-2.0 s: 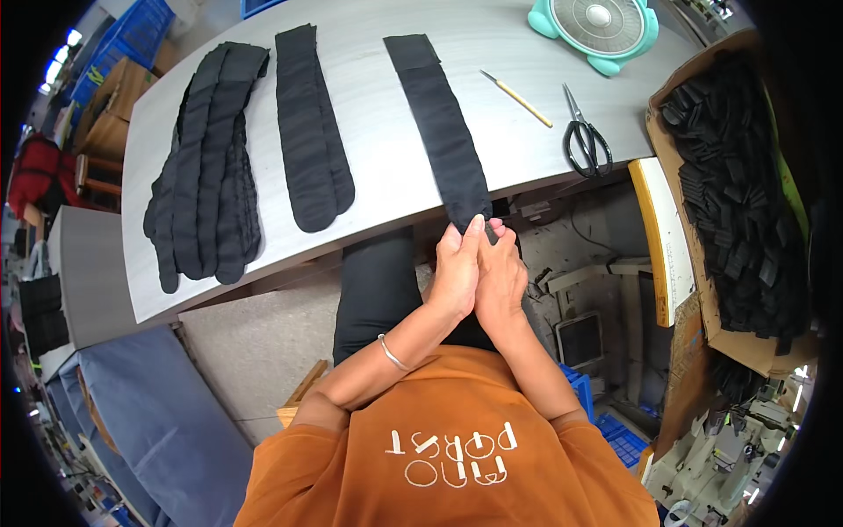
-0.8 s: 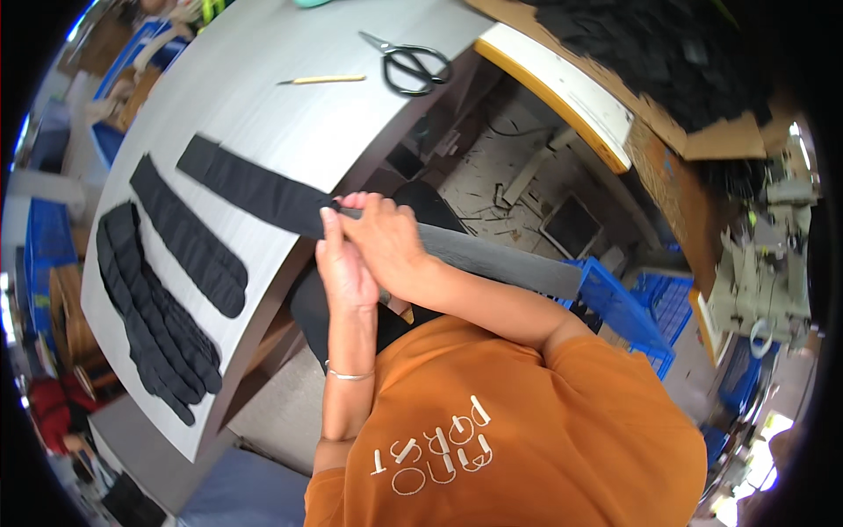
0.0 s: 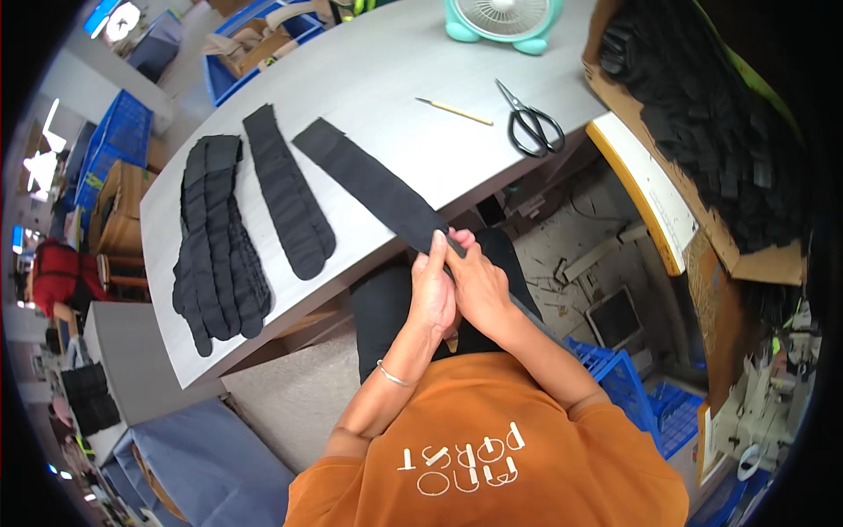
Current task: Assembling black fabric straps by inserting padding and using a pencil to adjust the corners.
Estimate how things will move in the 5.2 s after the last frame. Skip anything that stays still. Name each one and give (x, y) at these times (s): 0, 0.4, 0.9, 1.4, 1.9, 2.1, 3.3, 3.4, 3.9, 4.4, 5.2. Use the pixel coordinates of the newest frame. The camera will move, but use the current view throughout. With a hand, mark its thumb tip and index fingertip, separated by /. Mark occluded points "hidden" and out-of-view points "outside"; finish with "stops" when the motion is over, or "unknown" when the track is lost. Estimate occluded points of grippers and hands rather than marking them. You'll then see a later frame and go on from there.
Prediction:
black fabric strap sleeve: (377, 187) (388, 185) (392, 181) (393, 187) (389, 176) (379, 177) (377, 143) (384, 142) (385, 159) (382, 169) (366, 185)
gray foam padding strip: (527, 314) (520, 308) hidden hidden hidden hidden (507, 256) (506, 259) (501, 273) (515, 284) (470, 297)
left hand: (436, 232)/(455, 233) (439, 231)/(459, 236) (461, 235)/(477, 240) (456, 234)/(472, 241) (432, 208)/(454, 214) (427, 209)/(450, 221) (417, 171)/(432, 178) (421, 169)/(436, 177) (416, 179)/(428, 189) (418, 200)/(443, 204) (379, 192)/(394, 199)
right hand: (455, 269)/(439, 239) (461, 269)/(449, 248) (469, 277)/(459, 245) (466, 271)/(452, 241) (461, 260)/(448, 229) (449, 261)/(446, 236) (436, 210)/(428, 187) (440, 209)/(431, 190) (431, 227)/(430, 220) (439, 242)/(429, 214) (423, 261)/(413, 233)

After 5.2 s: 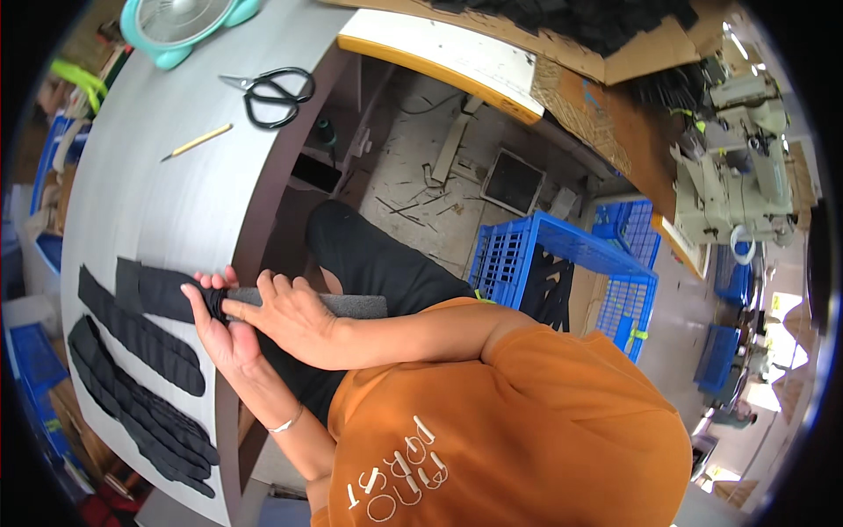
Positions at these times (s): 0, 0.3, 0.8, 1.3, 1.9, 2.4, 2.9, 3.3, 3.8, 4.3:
black fabric strap sleeve: (169, 292) (182, 281) (180, 279) (161, 275) (171, 283) (169, 291) (179, 282) (170, 281) (165, 272) (171, 277)
gray foam padding strip: (329, 304) (352, 302) (354, 274) hidden hidden (252, 285) (249, 269) hidden hidden hidden
left hand: (183, 287)/(200, 279) (228, 286)/(244, 277) (206, 278)/(226, 262) (194, 278)/(215, 258) (203, 273)/(222, 267) (193, 278)/(217, 267) (200, 271)/(220, 260) (198, 278)/(219, 278) (202, 276)/(222, 269) (213, 280)/(230, 280)
right hand: (264, 309)/(235, 294) (274, 317)/(264, 300) (270, 290)/(266, 285) (271, 297)/(222, 283) (289, 302)/(241, 284) (283, 306)/(235, 293) (269, 290)/(235, 274) (258, 287)/(250, 277) (260, 291)/(236, 273) (272, 304)/(265, 292)

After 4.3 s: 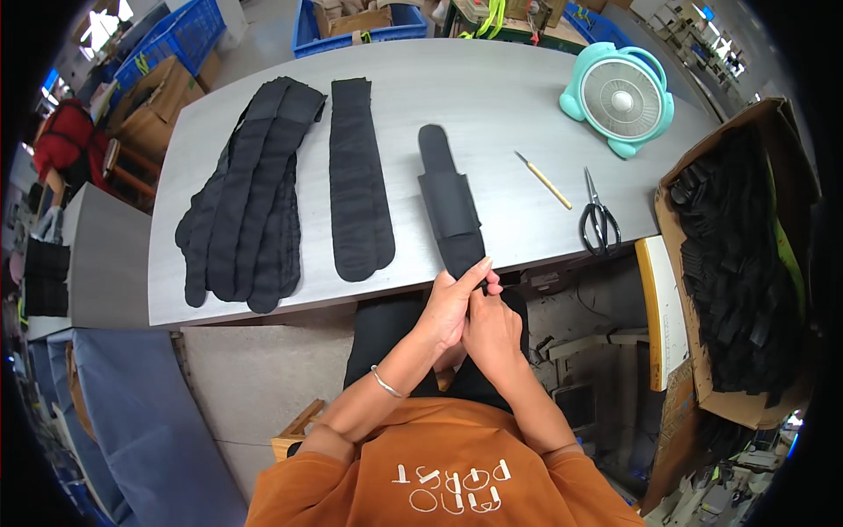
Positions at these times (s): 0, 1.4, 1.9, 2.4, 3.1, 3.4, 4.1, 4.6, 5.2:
black fabric strap sleeve: (450, 207) (478, 244) (475, 244) (473, 243) (472, 245) (471, 246) (469, 249) (467, 245) (465, 232)
left hand: (488, 261)/(492, 274) (453, 280)/(506, 299) (473, 263)/(503, 280) (486, 304)/(500, 308) (487, 312)/(496, 316) (431, 284)/(489, 299) (483, 310)/(491, 319) (482, 306)/(491, 305) (481, 299)/(489, 297)
right hand: (466, 310)/(472, 299) (477, 162)/(489, 186) (471, 166)/(482, 182) (468, 152)/(479, 168) (462, 144)/(474, 158) (464, 144)/(475, 158) (463, 147)/(472, 159) (459, 144)/(470, 157) (457, 127)/(468, 138)

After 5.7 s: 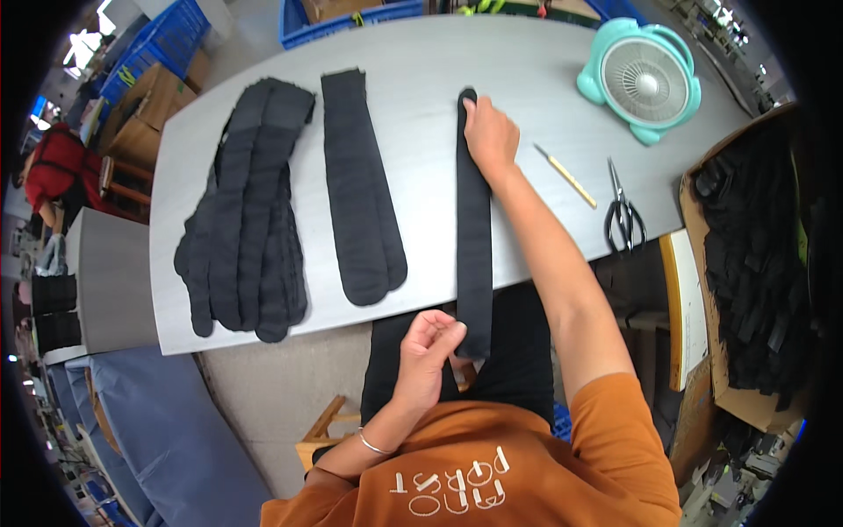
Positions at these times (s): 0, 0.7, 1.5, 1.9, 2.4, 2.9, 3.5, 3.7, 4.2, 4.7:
black fabric strap sleeve: (474, 231) (469, 230) (482, 232) (477, 229) (476, 248) (469, 260) (463, 291) (471, 302) (460, 319) (472, 355)
pencil-like awl with wooden handle: (566, 175) (566, 175) (566, 175) (566, 175) (566, 175) (566, 175) (566, 175) (566, 175) (542, 229) (492, 321)
left hand: (459, 331)/(452, 323) (450, 377)/(439, 372) (473, 337)/(475, 329) (480, 331)/(475, 330) (485, 343)/(477, 340) (489, 330)/(489, 319) (448, 223)/(450, 207) (463, 261)/(467, 247) (444, 285)/(445, 264) (461, 324)/(468, 305)
right hand: (466, 104)/(479, 117) (465, 106)/(477, 119) (471, 133)/(484, 142) (501, 319)/(497, 317) (504, 328)/(495, 333) (498, 345)/(497, 360) (520, 315)/(527, 303) (565, 190)/(578, 172) (541, 261)/(534, 237) (509, 341)/(505, 321)

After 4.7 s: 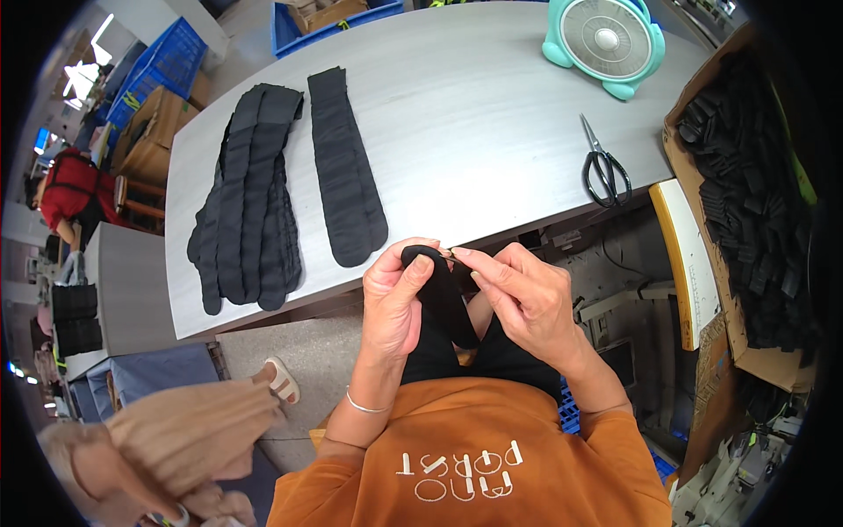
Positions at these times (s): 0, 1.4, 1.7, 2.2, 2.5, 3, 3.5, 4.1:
black fabric strap sleeve: (441, 292) (481, 297) (471, 296) (458, 304) (458, 314) stops
pencil-like awl with wooden handle: (456, 256) (518, 272) (504, 276) (487, 287) (476, 293) (480, 299) (486, 308) (477, 283)
left hand: (426, 261)/(433, 245) (490, 308)/(480, 255) (492, 304)/(472, 249) (461, 290)/(464, 269) (454, 289)/(455, 264) (458, 301)/(461, 277) (469, 312)/(476, 293) (453, 293)/(457, 271)
right hand: (480, 280)/(466, 253) (490, 282)/(493, 265) (484, 285)/(495, 256) (494, 304)/(484, 275) (492, 311)/(484, 285) (499, 309)/(487, 288) (504, 316)/(496, 311) (497, 296)/(490, 280)

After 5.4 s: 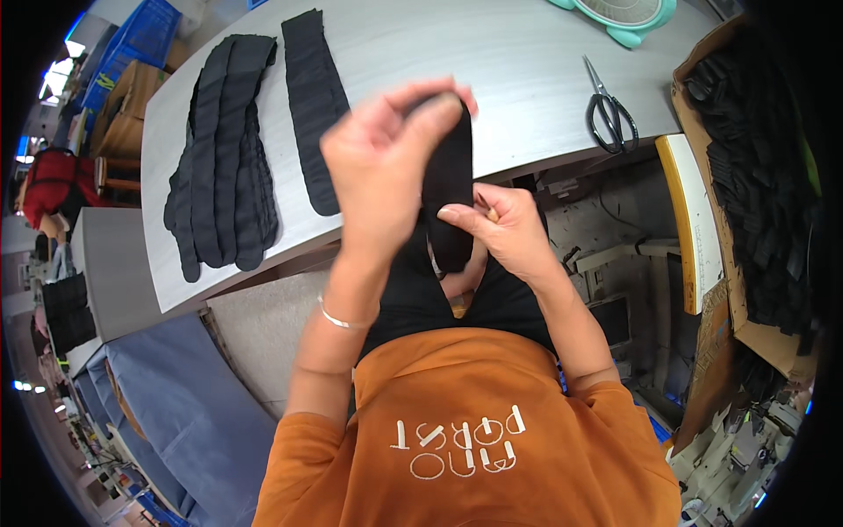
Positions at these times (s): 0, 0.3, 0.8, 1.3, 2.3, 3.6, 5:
black fabric strap sleeve: (449, 182) (430, 173) (446, 173) (449, 170) (588, 366) hidden hidden
pencil-like awl with wooden handle: (491, 212) (493, 248) (487, 215) (497, 247) hidden (523, 78) (539, 58)
left hand: (449, 107)/(449, 84) (385, 1)/outside (479, 86)/(439, 52) (473, 80)/(434, 47) (421, 51)/(404, 42) (372, 151)/(353, 119) (376, 151)/(362, 131)
right hand: (449, 212)/(463, 220) (459, 253)/(470, 263) (455, 217)/(461, 231) (469, 250)/(464, 254) (554, 428)/(558, 424) (511, 82)/(506, 60) unknown

